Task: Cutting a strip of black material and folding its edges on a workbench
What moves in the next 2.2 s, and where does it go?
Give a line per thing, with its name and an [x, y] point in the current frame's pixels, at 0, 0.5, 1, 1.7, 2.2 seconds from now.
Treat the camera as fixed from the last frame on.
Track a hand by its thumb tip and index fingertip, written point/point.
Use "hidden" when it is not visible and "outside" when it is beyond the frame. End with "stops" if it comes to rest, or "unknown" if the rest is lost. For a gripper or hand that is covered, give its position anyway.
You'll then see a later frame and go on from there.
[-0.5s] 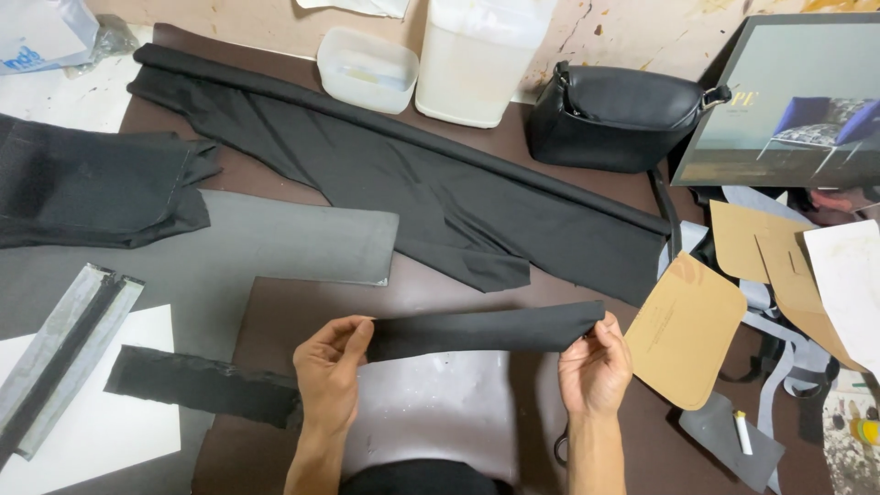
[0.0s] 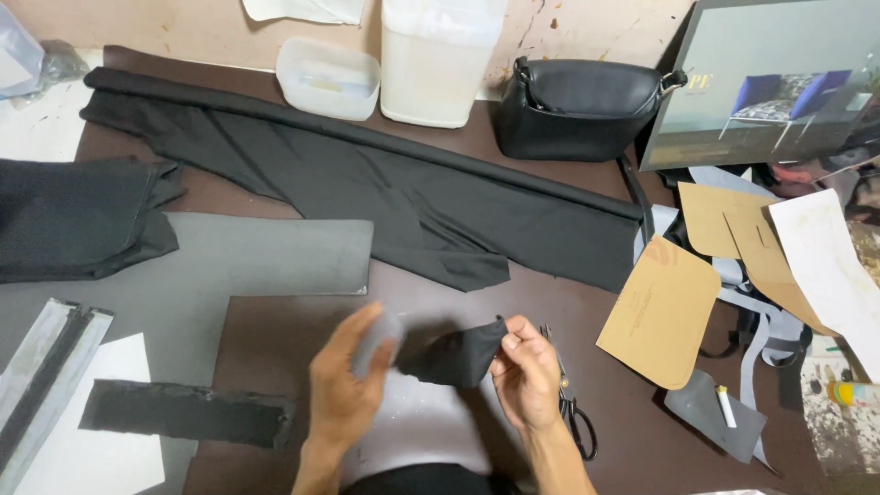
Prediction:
black fabric strip: [457, 356] [462, 364] [461, 365] [451, 384] [442, 332]
left hand: [391, 344]/[378, 310] [462, 349]/[461, 353] [459, 349]/[459, 352] [451, 360]/[450, 364] [457, 366]/[436, 336]
right hand: [505, 338]/[500, 344] [482, 352]/[476, 343] [473, 349]/[475, 350] [461, 359]/[456, 357] [462, 341]/[458, 345]

